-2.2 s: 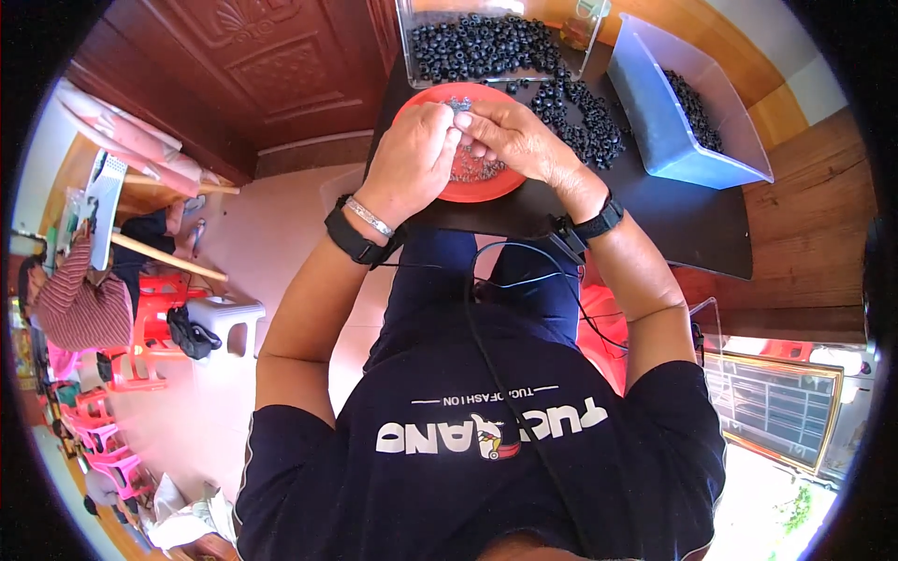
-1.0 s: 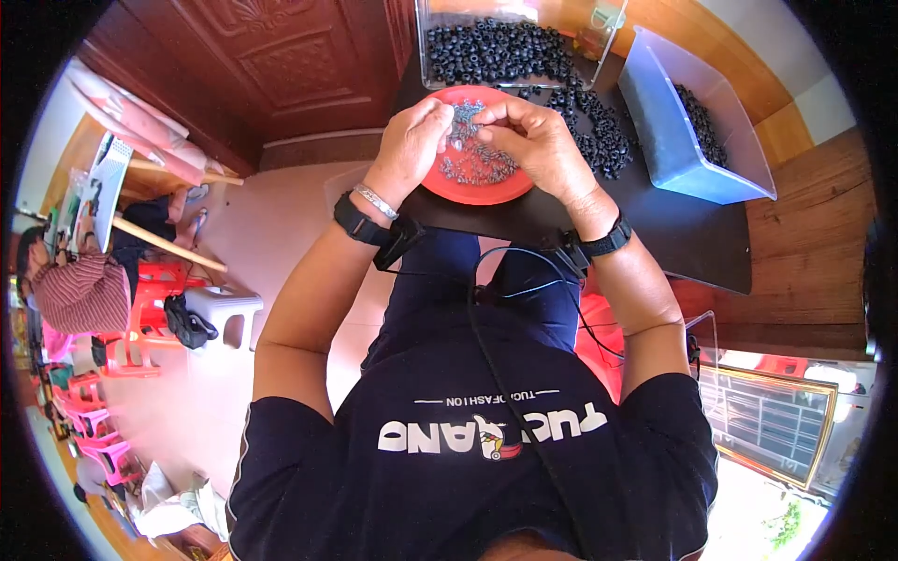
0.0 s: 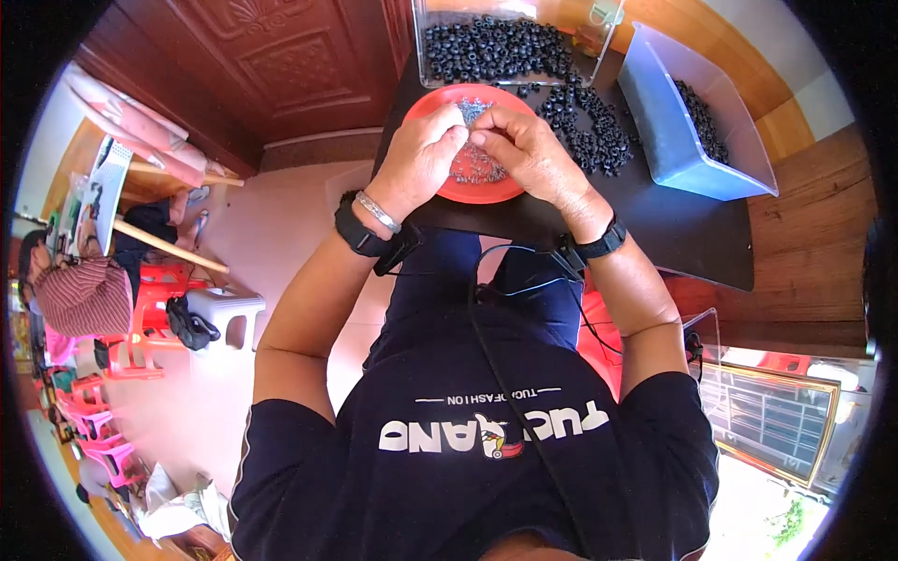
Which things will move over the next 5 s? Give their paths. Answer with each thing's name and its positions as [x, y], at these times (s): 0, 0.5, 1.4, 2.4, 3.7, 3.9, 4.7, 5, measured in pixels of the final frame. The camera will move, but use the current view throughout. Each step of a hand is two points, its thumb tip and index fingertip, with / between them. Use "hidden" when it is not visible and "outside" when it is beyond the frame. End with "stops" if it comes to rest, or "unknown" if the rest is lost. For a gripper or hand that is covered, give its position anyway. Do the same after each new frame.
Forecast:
right hand: [475, 135]/[474, 140] [483, 134]/[475, 132] [471, 140]/[476, 134] [492, 121]/[480, 140] [479, 133]/[478, 137] [475, 141]/[477, 139] stops

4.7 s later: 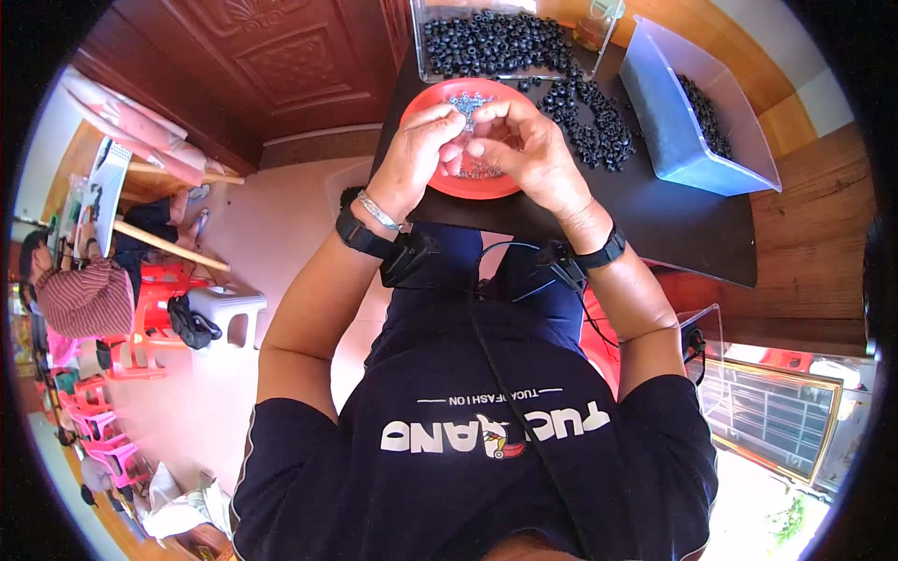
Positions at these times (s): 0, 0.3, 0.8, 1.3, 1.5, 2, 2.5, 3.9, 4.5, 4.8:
left hand: [460, 114]/[467, 136] [460, 113]/[468, 133] [457, 106]/[467, 127] [471, 125]/[468, 131] [466, 132]/[461, 126] [461, 128]/[464, 141] [466, 128]/[469, 142] [470, 139]/[467, 129] stops
right hand: [475, 139]/[473, 128] [474, 135]/[476, 123] [468, 133]/[470, 128] [485, 117]/[476, 141] [483, 123]/[478, 145] [482, 130]/[474, 125] [481, 131]/[483, 122] [487, 123]/[479, 133] [490, 117]/[478, 141] [487, 113]/[480, 147]

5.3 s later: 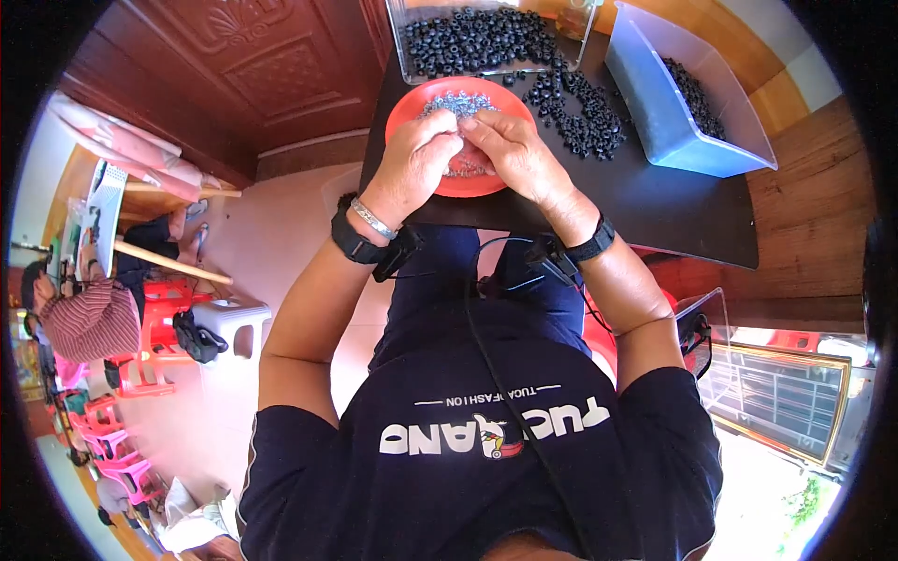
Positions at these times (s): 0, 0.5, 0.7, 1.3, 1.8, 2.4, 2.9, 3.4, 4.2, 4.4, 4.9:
black plastic cap: hidden hidden hidden hidden hidden [461, 107] [465, 118] [460, 119] [458, 127] [450, 121] [409, 129]
left hand: [454, 135]/[451, 144] [440, 122]/[433, 137] [426, 124]/[421, 128] outside [521, 255]/[542, 224] [447, 104]/[459, 113] [452, 115]/[461, 120] [440, 116]/[457, 121] [439, 122]/[460, 120] [430, 119]/[449, 124] [394, 129]/[413, 133]
right hand: [466, 121]/[464, 146] [485, 127]/[478, 121] [478, 137]/[471, 122] [560, 92]/[563, 94] [560, 85]/[554, 74] [470, 117]/[456, 98] [473, 132]/[463, 106] [472, 129]/[458, 109] [466, 136]/[462, 117] [467, 124]/[463, 115] [470, 169]/[469, 162]

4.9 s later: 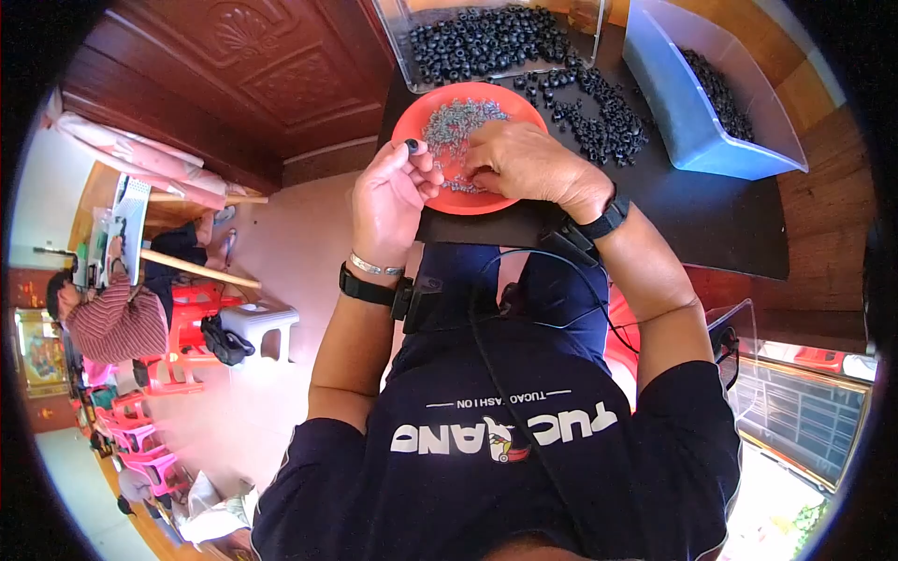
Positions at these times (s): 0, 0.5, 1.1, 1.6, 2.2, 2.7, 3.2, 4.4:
black plastic cap: [411, 144] [413, 148] [413, 151] [409, 153] [450, 145] hidden hidden hidden
left hand: [396, 145]/[416, 148] [397, 151]/[419, 152] [398, 154]/[420, 155] [395, 157]/[418, 157] [434, 143]/[455, 150] [435, 137]/[452, 136] [437, 150]/[459, 150] [426, 151]/[449, 144]
right hand: [481, 181]/[480, 173] [478, 167]/[470, 157] [476, 148]/[465, 142] [473, 169]/[463, 161] [468, 134]/[463, 124] [463, 151]/[457, 140] [460, 159]/[450, 145] [455, 163]/[447, 151]

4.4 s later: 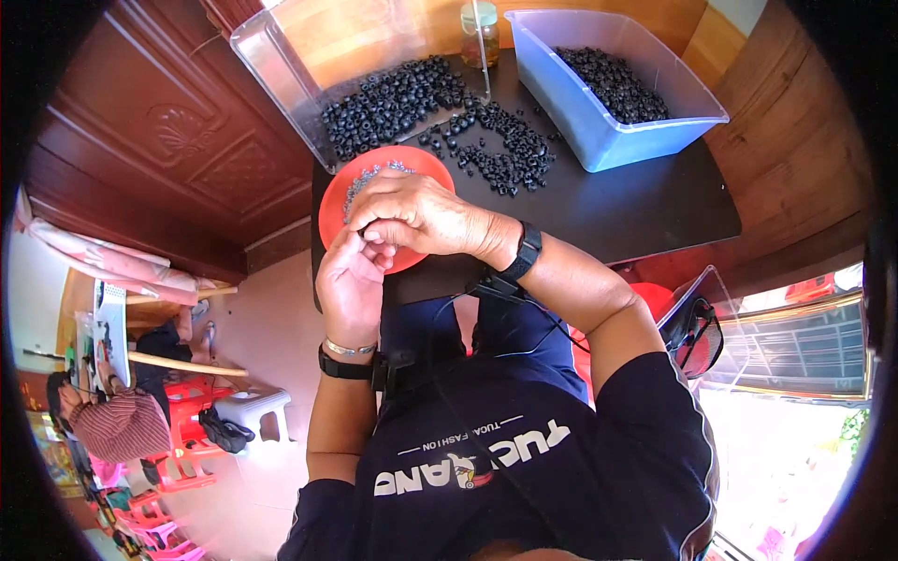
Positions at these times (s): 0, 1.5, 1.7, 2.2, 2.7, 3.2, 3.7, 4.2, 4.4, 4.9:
black plastic cap: hidden [357, 254] [358, 254] [377, 232] [393, 236] [395, 243] [396, 249] [392, 251] [390, 250] [400, 251]
small black plastic insert: hidden hidden hidden [429, 158] [416, 223] [404, 238] [401, 247] [394, 249] [393, 249] [403, 252]
left hand: [347, 232]/[366, 220] [343, 257]/[365, 263] [342, 255]/[365, 263] [358, 230]/[380, 243] [366, 235]/[395, 244] [373, 241]/[391, 250] [377, 243]/[398, 257] [371, 242]/[393, 251] [370, 243]/[396, 243] [377, 251]/[400, 239]
right hand: [372, 238]/[362, 229] [491, 118]/[486, 114] [493, 122]/[491, 117] [439, 151]/[426, 147] [425, 221]/[411, 212] [413, 240]/[399, 228] [408, 243]/[395, 238] [402, 254]/[391, 241] [401, 268]/[385, 244] [406, 268]/[395, 241]

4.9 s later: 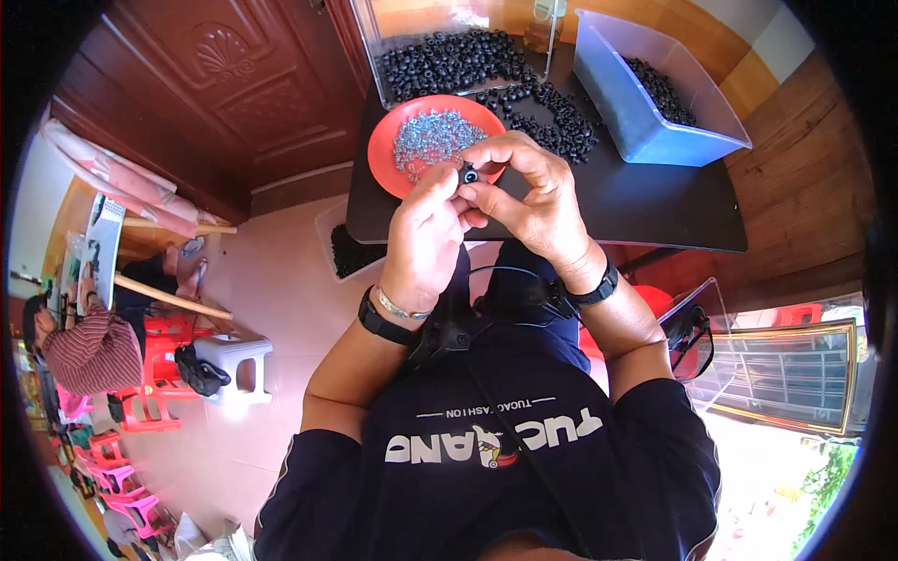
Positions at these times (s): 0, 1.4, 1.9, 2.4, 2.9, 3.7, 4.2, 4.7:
left hand: [443, 171]/[467, 166] [438, 195]/[467, 187] [390, 193]/[412, 192] [366, 202]/[393, 203] [375, 202]/[401, 205] [379, 203]/[406, 208] [406, 178]/[428, 181] [391, 192]/[418, 197]
right hand: [470, 193]/[470, 162] [475, 196]/[480, 169] [621, 57]/[623, 45] [526, 103]/[523, 103] [528, 118]/[528, 121] [514, 102]/[516, 104] [485, 139]/[477, 123] [535, 108]/[530, 109]

